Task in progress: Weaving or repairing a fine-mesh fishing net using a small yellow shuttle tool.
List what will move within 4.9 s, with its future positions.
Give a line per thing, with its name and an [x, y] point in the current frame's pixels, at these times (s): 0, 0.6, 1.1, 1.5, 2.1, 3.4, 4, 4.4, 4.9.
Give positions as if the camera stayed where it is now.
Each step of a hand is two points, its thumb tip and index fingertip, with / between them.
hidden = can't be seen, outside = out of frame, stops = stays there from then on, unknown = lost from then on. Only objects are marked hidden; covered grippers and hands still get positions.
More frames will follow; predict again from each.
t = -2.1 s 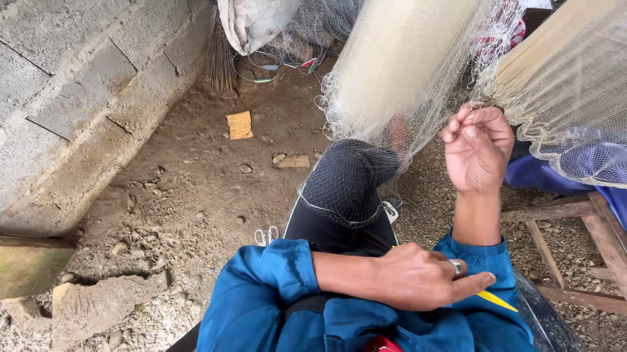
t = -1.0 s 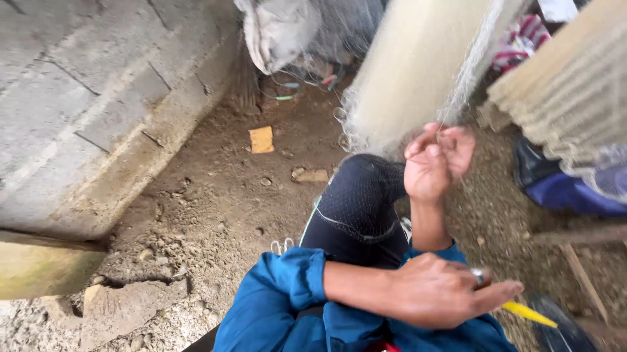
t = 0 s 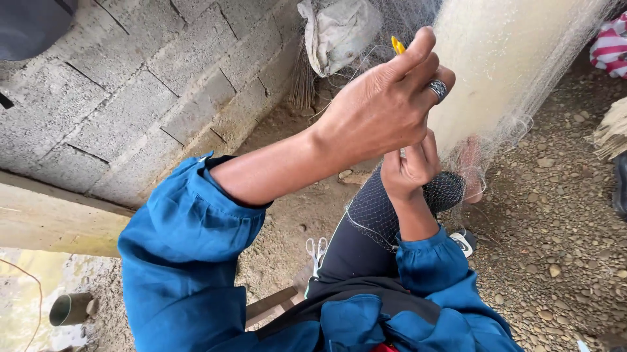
yellow netting shuttle: [399, 47] [385, 70] [296, 42] [153, 87] [169, 154] [451, 194] [351, 174] [354, 185] [332, 182]
white fine-mesh fishing net: [500, 83] [501, 92] [497, 88] [492, 99] [482, 100] [460, 106] [464, 99] [452, 94] [453, 96]
left hand: [410, 108]/[407, 97] [406, 71]/[422, 74] [292, 60]/[304, 25] [150, 98]/[157, 58] [196, 165]/[201, 133] [468, 223]/[471, 180] [366, 184]/[358, 182] [365, 191]/[359, 194] [346, 192]/[339, 198]
right hand: [403, 126]/[395, 126] [389, 116]/[390, 111] [466, 108]/[482, 88] [431, 108]/[438, 82] [469, 134]/[485, 132] [526, 147]/[528, 145] [451, 120]/[449, 115] [446, 119]/[451, 115] [426, 116]/[426, 116]

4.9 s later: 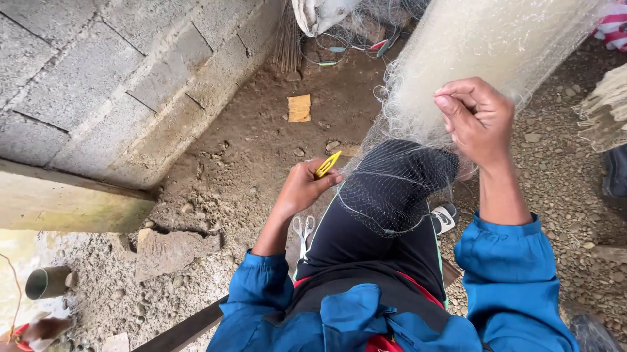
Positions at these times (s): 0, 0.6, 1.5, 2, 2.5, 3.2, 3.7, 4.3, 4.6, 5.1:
yellow netting shuttle: [326, 165] [366, 183] [377, 189] [395, 199] [390, 204] [212, 347] [328, 90] [366, 26] outside outside
white fine-mesh fishing net: [470, 73] [470, 77] [486, 73] [491, 61] [494, 56] [502, 62] [504, 68] [517, 68] [516, 70] [521, 65]
left hand: [341, 176]/[333, 182] [369, 187]/[359, 190] [371, 195]/[378, 188] [382, 198]/[388, 195] [381, 206]/[384, 198] outside [378, 84]/[365, 91] [396, 76]/[391, 71] [422, 63]/[414, 76] [430, 47]/[424, 55]
right hand: [439, 97]/[439, 97] [474, 95]/[473, 96] [471, 104]/[495, 83] [470, 107]/[492, 74] [447, 131]/[468, 98] [417, 108]/[421, 100] [384, 110]/[382, 102] [393, 105]/[395, 94] [400, 102]/[403, 88] [403, 112]/[406, 92]

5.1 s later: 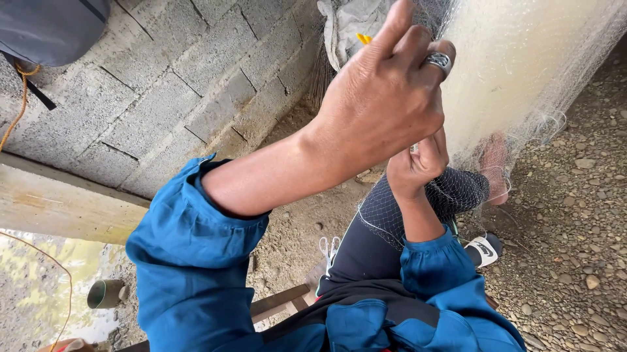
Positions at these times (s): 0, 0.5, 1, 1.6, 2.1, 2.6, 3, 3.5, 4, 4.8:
yellow netting shuttle: [365, 39] [348, 35] [364, 92] [80, 315] [310, 134] [481, 351] [416, 232] [336, 83] [361, 53] [337, 16]
white fine-mesh fishing net: [514, 83] [509, 85] [504, 83] [496, 84] [492, 75] [504, 73] [502, 81] [501, 84] [502, 87] [497, 91]
left hand: [417, 71]/[414, 78] [409, 90]/[399, 88] [355, 82]/[352, 95] [117, 305]/[122, 303] [286, 135]/[298, 123] [468, 351]/outside outside [402, 101]/[392, 106] [400, 99]/[401, 98] [383, 88]/[374, 94]
right hand: [411, 129]/[412, 112] [400, 126]/[403, 105] [412, 91]/[407, 71] [423, 109]/[414, 94] [452, 110]/[437, 111] [443, 129]/[459, 115] [424, 142]/[424, 137] [393, 130]/[389, 131] [389, 131]/[377, 143] [373, 132]/[372, 126]

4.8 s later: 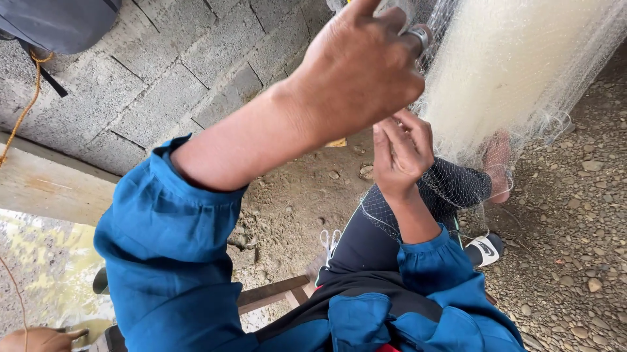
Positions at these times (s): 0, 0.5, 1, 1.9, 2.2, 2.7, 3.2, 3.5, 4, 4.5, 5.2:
yellow netting shuttle: [350, 3] [478, 178] [489, 205] [508, 252] [427, 139] [460, 136] [504, 139] [551, 129] [405, 119] [413, 187] [396, 204]
white fine-mesh fishing net: [509, 83] [509, 63] [485, 82] [481, 86] [488, 84] [504, 81] [508, 72] [500, 63] [502, 77] [499, 82] [482, 88]
left hand: [394, 78]/[384, 83] [505, 173]/[496, 179] outside [477, 265]/[506, 263] [412, 138]/[423, 139] [438, 141]/[445, 137] [476, 137]/[478, 138] [507, 144]/[536, 136] [445, 132]/[435, 134] [451, 211]/[455, 221] [383, 208]/[397, 193]
right hand: [381, 123]/[381, 117] [431, 134]/[432, 138] [460, 145]/[462, 140] [477, 136]/[474, 137] [483, 143]/[485, 145] [478, 146]/[477, 156] [463, 146]/[462, 153] [467, 138]/[462, 139] [479, 143]/[480, 141] [474, 144]/[480, 142] [485, 138]/[487, 134]

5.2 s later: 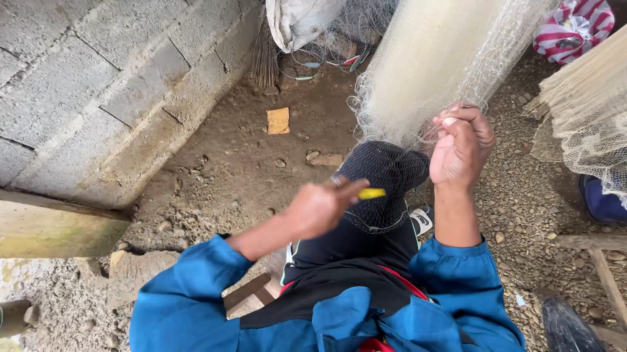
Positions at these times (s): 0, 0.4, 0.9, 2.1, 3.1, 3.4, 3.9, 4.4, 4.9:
yellow netting shuttle: [366, 194] [376, 224] [359, 227] [436, 139] [454, 152] [378, 134] [398, 117] [422, 153] [330, 187]
white fine-mesh fishing net: [441, 73] [436, 71] [433, 75] [444, 59] [452, 60] [444, 62] [448, 64] [446, 68] [441, 72]
left hand: [353, 198]/[366, 182] [384, 226]/[400, 216] [349, 228]/[376, 219] [408, 145]/[430, 138] [443, 173]/[464, 156] [358, 146]/[372, 134] [417, 112]/[432, 119] [443, 151]/[463, 164] [329, 195]/[345, 191]
right hand: [444, 123]/[446, 119] [435, 133]/[434, 131] [455, 130]/[454, 131] [467, 139]/[465, 137] [430, 121]/[434, 123] [443, 113]/[437, 116] [467, 129]/[468, 130] [457, 134]/[460, 139] [458, 129]/[457, 130]

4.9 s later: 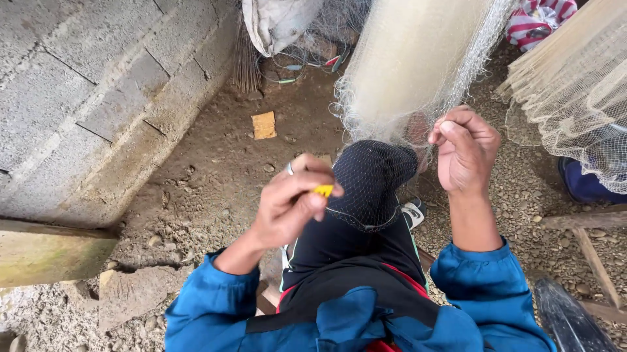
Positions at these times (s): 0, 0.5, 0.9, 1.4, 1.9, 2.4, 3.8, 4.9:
yellow netting shuttle: [322, 191] [393, 232] [380, 229] [380, 234] [387, 243] [384, 246] [432, 149] [524, 342]
white fine-mesh fishing net: [421, 68] [409, 74] [410, 75] [408, 78] [412, 77] [407, 79] [445, 64] [427, 71]
left hand: [321, 199]/[338, 193] [387, 233]/[402, 210] [376, 231]/[391, 210] [374, 236]/[393, 215] [383, 246]/[401, 223] [381, 247]/[400, 225] [398, 132]/[415, 130] [490, 302]/[523, 316]
right hand: [442, 124]/[441, 125] [434, 129]/[433, 128] [426, 141]/[423, 141] [435, 139]/[433, 138] [451, 140]/[447, 138] [431, 136]/[440, 133] [432, 124]/[421, 125] [515, 113]/[538, 103]

